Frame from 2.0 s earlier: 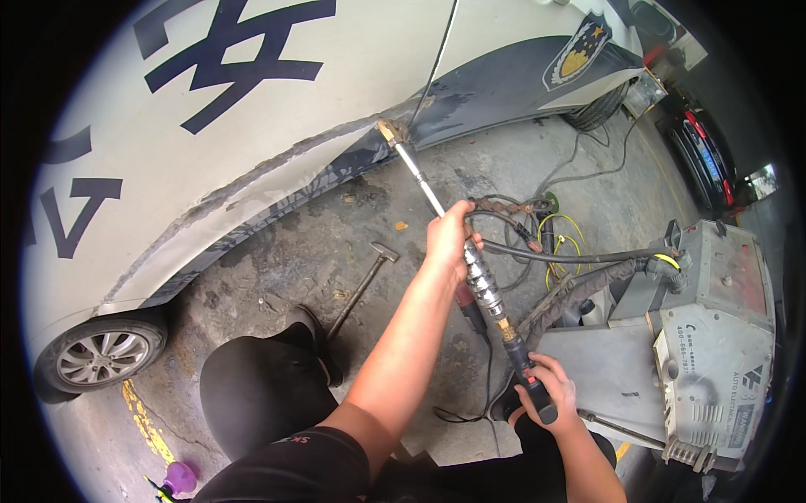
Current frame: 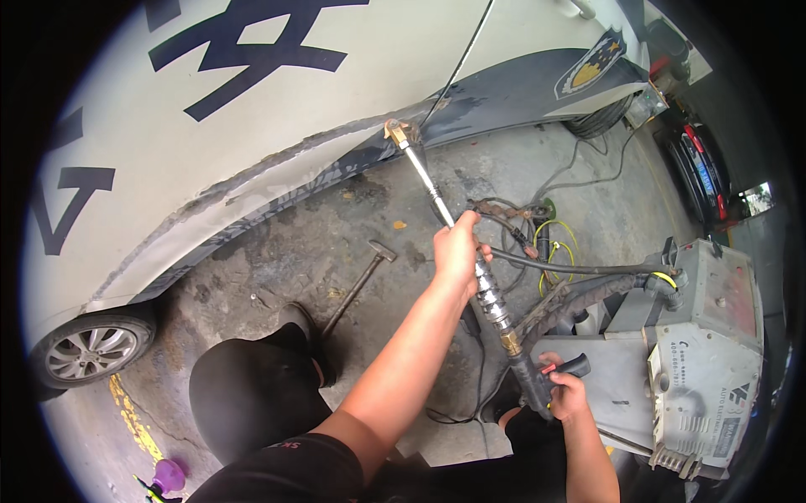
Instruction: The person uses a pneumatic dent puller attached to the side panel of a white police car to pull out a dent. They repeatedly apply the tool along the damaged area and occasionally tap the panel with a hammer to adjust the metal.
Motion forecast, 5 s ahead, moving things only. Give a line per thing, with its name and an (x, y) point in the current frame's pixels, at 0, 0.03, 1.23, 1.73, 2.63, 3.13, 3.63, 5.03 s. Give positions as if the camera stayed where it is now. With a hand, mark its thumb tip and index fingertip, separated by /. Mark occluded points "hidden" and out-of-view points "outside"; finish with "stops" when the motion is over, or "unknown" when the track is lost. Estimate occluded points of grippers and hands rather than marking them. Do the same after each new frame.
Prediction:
slide-hammer dent puller with black grip: (480, 270) (480, 271) (475, 265) (458, 280) (446, 271) stops
left hand: (474, 215)/(477, 224) (474, 215)/(476, 225) (480, 219)/(479, 229) (467, 251)/(462, 255) (451, 288)/(453, 263) (467, 289)/(471, 280) (471, 283)/(459, 277) (476, 269)/(470, 290)
right hand: (555, 377)/(543, 359) (555, 377)/(543, 358) (549, 378)/(540, 362) (500, 409)/(518, 386) (518, 398)/(518, 381) (519, 405)/(517, 377) (511, 403)/(508, 384) (514, 405)/(504, 385)

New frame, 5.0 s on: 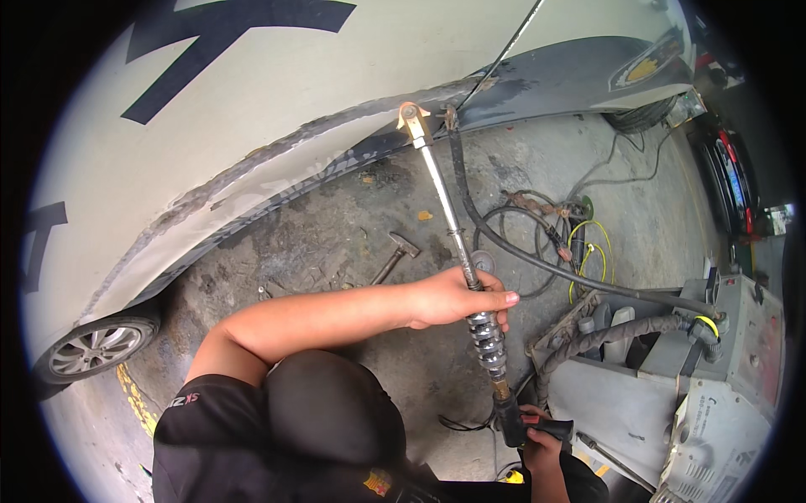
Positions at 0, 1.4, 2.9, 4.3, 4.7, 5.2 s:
slide-hammer dent puller with black grip: (474, 284) (474, 284) (456, 290) (447, 290) stops
left hand: (515, 297)/(504, 318) (503, 232)/(484, 267) (497, 304)/(471, 332) (457, 221)/(445, 240) (485, 306)/(457, 313) (492, 306)/(467, 317)
right hand: (532, 433)/(524, 408) (520, 447)/(531, 419) (530, 428)/(524, 414) (519, 434)/(517, 414) stops

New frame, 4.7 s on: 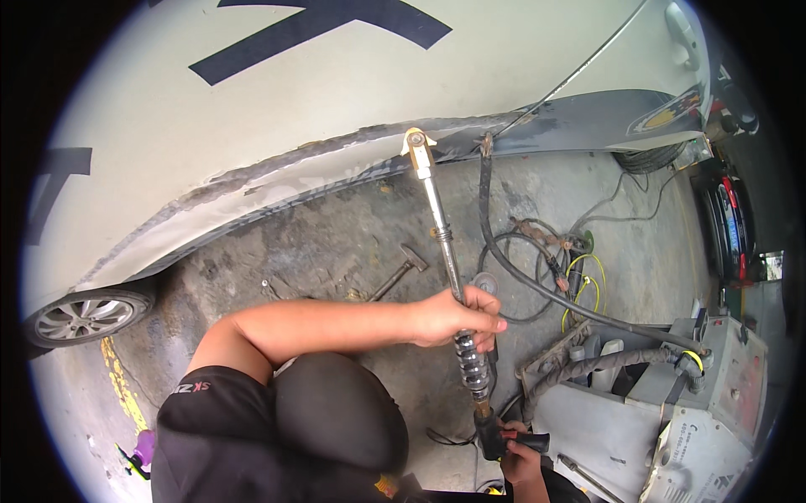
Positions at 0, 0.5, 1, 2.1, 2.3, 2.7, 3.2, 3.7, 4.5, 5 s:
slide-hammer dent puller with black grip: (460, 306) (459, 308) (455, 321) (461, 314) stops
left hand: (499, 325)/(472, 330) (506, 326)/(482, 333) (496, 315)/(478, 326) (503, 316)/(478, 323) (500, 317)/(476, 324) (493, 288)/(480, 297) (497, 327)/(471, 337) (500, 323)/(476, 332) (494, 275)/(471, 285) (495, 284)/(475, 297)
right hand: (511, 446)/(506, 427) (507, 445)/(505, 425) (475, 455)/(497, 425) (470, 451)/(472, 447) (470, 451)/(473, 443) (470, 452)/(477, 441) (463, 454)/(476, 444) (462, 454)/(476, 447) (464, 452)/(470, 437) (465, 452)/(474, 437)

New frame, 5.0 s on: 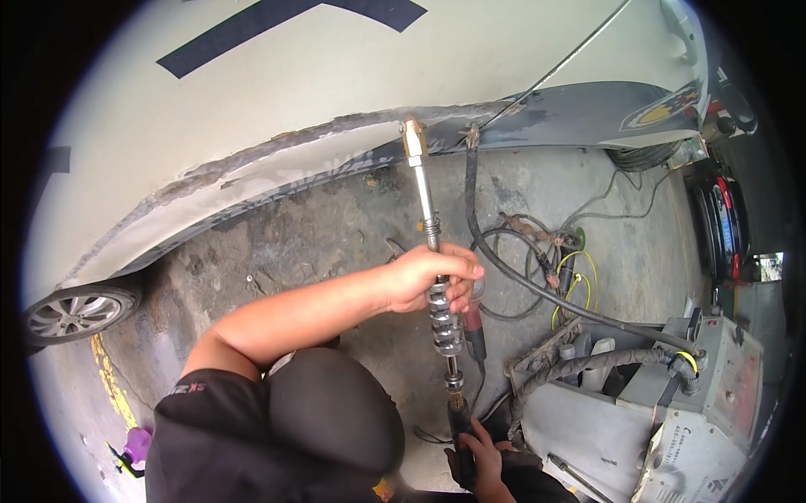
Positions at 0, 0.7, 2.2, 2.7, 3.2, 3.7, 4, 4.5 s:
slide-hammer dent puller with black grip: (443, 311) (438, 312) (414, 321) (424, 345) (433, 357) (424, 344) (426, 342) (410, 359)
left hand: (479, 280)/(458, 294) (480, 324)/(435, 333) (443, 333)/(439, 340) (432, 314)/(434, 318) (430, 279)/(434, 290) (436, 301)/(436, 313) (442, 291)/(431, 283) (430, 311)/(408, 299)
right hand: (451, 452)/(460, 437) (488, 465)/(469, 439) (457, 477)/(465, 466) (455, 477)/(465, 462) (455, 473)/(468, 459) (459, 469)/(468, 450) (495, 449)/(474, 434) (443, 474)/(452, 457)

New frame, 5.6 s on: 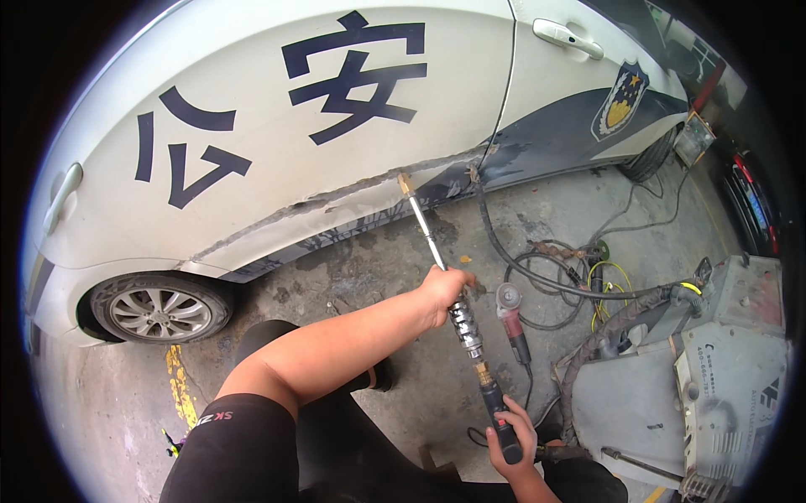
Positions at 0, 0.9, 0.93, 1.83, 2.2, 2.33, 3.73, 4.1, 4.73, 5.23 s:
left hand: (475, 281)/(460, 274) (463, 283)/(453, 270) (462, 282)/(452, 268) (460, 278)/(463, 280) (461, 282)/(457, 282) (460, 286)/(456, 284) (463, 286)/(461, 289) (460, 283)/(458, 287) (459, 281)/(458, 284) (445, 259)/(442, 261)
right hand: (490, 430)/(499, 416) (488, 431)/(497, 414) (488, 431)/(496, 412) (523, 417)/(502, 398) (487, 424)/(498, 399) (487, 426)/(500, 400) (489, 437)/(498, 411) (482, 436)/(486, 418) (479, 432)/(484, 421) (481, 431)/(484, 413)

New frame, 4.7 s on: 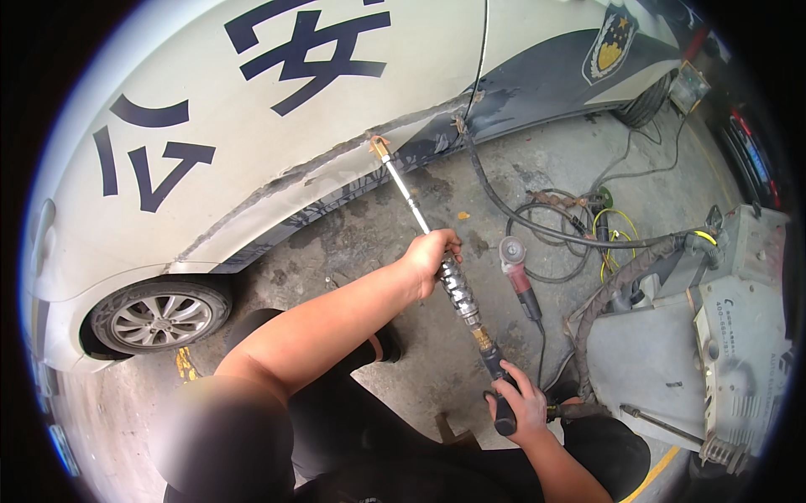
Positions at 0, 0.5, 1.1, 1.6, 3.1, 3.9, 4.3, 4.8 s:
slide-hammer dent puller with black grip: (453, 282) (454, 281) (448, 280) (456, 279) (445, 289) (445, 293) (440, 287) (434, 286)
left hand: (456, 240)/(456, 243) (438, 218)/(436, 220) (444, 236)/(458, 251) (443, 223)/(451, 242) (427, 231)/(432, 244) (431, 222)/(432, 235) (434, 238)/(433, 250) (434, 240)/(433, 255)
right hand: (493, 400)/(497, 388) (495, 398)/(496, 379) (534, 379)/(513, 365) (501, 396)/(512, 373) (493, 400)/(500, 385) (494, 397)/(500, 371) (531, 373)/(503, 368) (523, 381)/(502, 367)

